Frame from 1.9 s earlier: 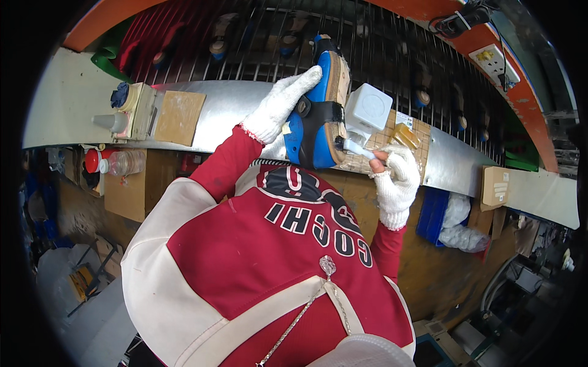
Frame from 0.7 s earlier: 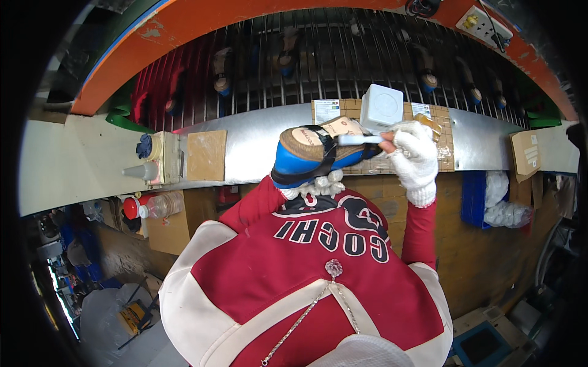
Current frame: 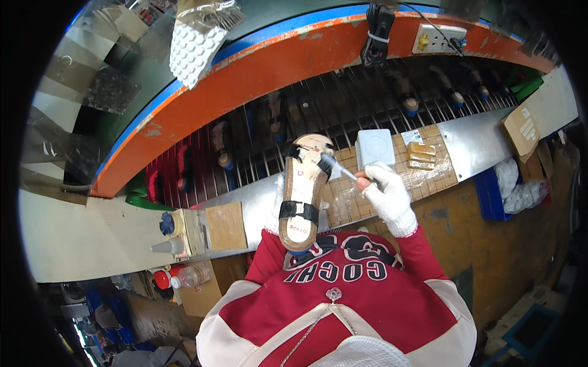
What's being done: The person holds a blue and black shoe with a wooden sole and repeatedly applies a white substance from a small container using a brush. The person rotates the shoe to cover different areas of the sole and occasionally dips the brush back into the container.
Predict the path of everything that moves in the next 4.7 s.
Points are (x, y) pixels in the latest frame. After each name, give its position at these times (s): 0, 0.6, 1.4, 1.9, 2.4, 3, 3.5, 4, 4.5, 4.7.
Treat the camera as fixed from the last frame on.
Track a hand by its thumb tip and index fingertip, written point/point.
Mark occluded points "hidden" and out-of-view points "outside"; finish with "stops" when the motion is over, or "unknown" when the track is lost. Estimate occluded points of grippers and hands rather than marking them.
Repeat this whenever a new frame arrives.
blue and black shoe with wooden sole: (304, 193) (323, 133) (331, 112) stops
blue shoe with black braided straps: (407, 97) (407, 97) (407, 97) (407, 97) (407, 97) (407, 97) (407, 97) (407, 97) (400, 115) (397, 122)
small white brush: (342, 170) (387, 133) (419, 128) (432, 126) (382, 129) (468, 138) (422, 155) (401, 147) (412, 146) (416, 146)
white plastic glue container: (375, 152) (375, 152) (375, 152) (375, 152) (373, 156) (462, 164) (411, 179) (392, 163) stops
yellow rubber block: (422, 155) (422, 155) (416, 154) (413, 154) (350, 190) (352, 189) (383, 144) (377, 137) stops
left hand: (277, 175)/(305, 164) (282, 154)/(297, 148) (260, 166)/(270, 164) (308, 166)/(313, 160) (351, 198)/(351, 180) (357, 199)/(352, 182) (383, 145)/(376, 134) (358, 163)/(350, 148) stops
right hand: (360, 179)/(361, 179) (364, 142)/(363, 139) (366, 118)/(374, 109) (409, 143)/(430, 142) (364, 160)/(390, 147) (453, 169)/(474, 155) (404, 187)/(427, 173) (384, 173)/(405, 163) (395, 114)/(404, 107) (396, 118)/(402, 111)

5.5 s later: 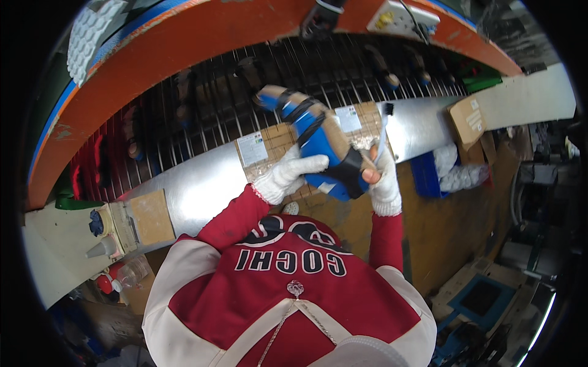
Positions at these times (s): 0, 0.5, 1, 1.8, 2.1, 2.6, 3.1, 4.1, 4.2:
blue shoe with black braided straps: (312, 142) (209, 175) (153, 190) (298, 184) (307, 192) (301, 192) (293, 185) (294, 177) (294, 178)
small white brush: (383, 131) (345, 181) (335, 174) (362, 178) (335, 190) (342, 155) (332, 174) (335, 175) (333, 180)
left hand: (319, 159)/(324, 139) (199, 217)/(195, 165) (186, 207)/(140, 188) (294, 173)/(271, 176) (310, 188)/(294, 200) (301, 191)/(298, 205) (291, 179)/(286, 195) (291, 167)/(281, 169) (290, 166)/(280, 166)
right hand: (363, 172)/(371, 153) (353, 192)/(357, 191) (344, 184)/(348, 181) (380, 198)/(389, 193) (350, 211)/(357, 201) (365, 173)/(376, 165) (351, 184)/(358, 173) (350, 195)/(353, 190) (347, 200)/(349, 195)

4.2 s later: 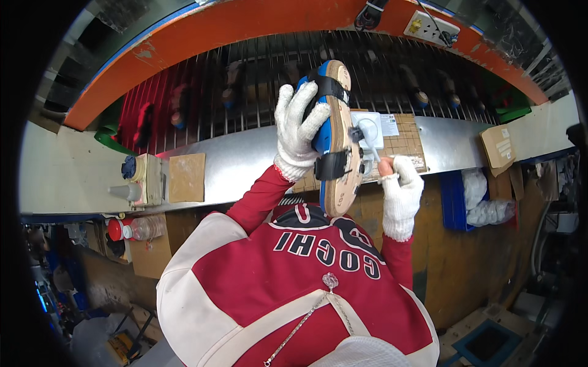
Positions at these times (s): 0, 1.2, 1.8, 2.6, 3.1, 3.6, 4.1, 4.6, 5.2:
blue shoe with black braided straps: (335, 139) (325, 130) (329, 130) (340, 121) (342, 149) (348, 158) (288, 139) (271, 141) (323, 143)
small white brush: (369, 145) (360, 161) (363, 148) (368, 128) (364, 105) (366, 109) (370, 170) (369, 175) (358, 132)
left hand: (333, 126)/(328, 108) (320, 122)/(317, 90) (320, 124)/(317, 90) (340, 157)/(332, 110) (338, 193)/(354, 160) (334, 200)/(361, 172) (252, 130)/(301, 119) (240, 118)/(296, 121) (315, 134)/(321, 122)
right hand: (379, 165)/(381, 162) (371, 176)/(372, 173) (372, 163)/(380, 157) (375, 142)/(380, 133) (375, 114)/(376, 106) (375, 117)/(377, 112) (380, 182)/(384, 182) (379, 181)/(379, 183) (372, 150)/(379, 140)

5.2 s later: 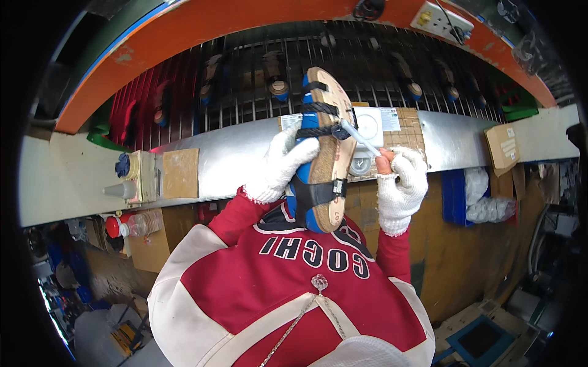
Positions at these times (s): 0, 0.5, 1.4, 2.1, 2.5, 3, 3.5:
blue shoe with black braided straps: (322, 151) (301, 152) (304, 144) (306, 153) (295, 157) (286, 155) (280, 145)
small white brush: (360, 139) (335, 109) (351, 111) (345, 131) (331, 136) (325, 145) (321, 159)
left hand: (313, 143)/(320, 126) (307, 156)/(305, 132) (304, 129)/(310, 115) (291, 126)/(306, 122) (282, 135)/(294, 127) (276, 134)/(285, 125) (276, 125)/(281, 115)
right hand: (374, 160)/(383, 149) (356, 129)/(363, 121) (365, 122)/(370, 112) (361, 149)/(364, 144) (347, 155)/(355, 147) (343, 159)/(350, 149) (342, 169)/(348, 160)

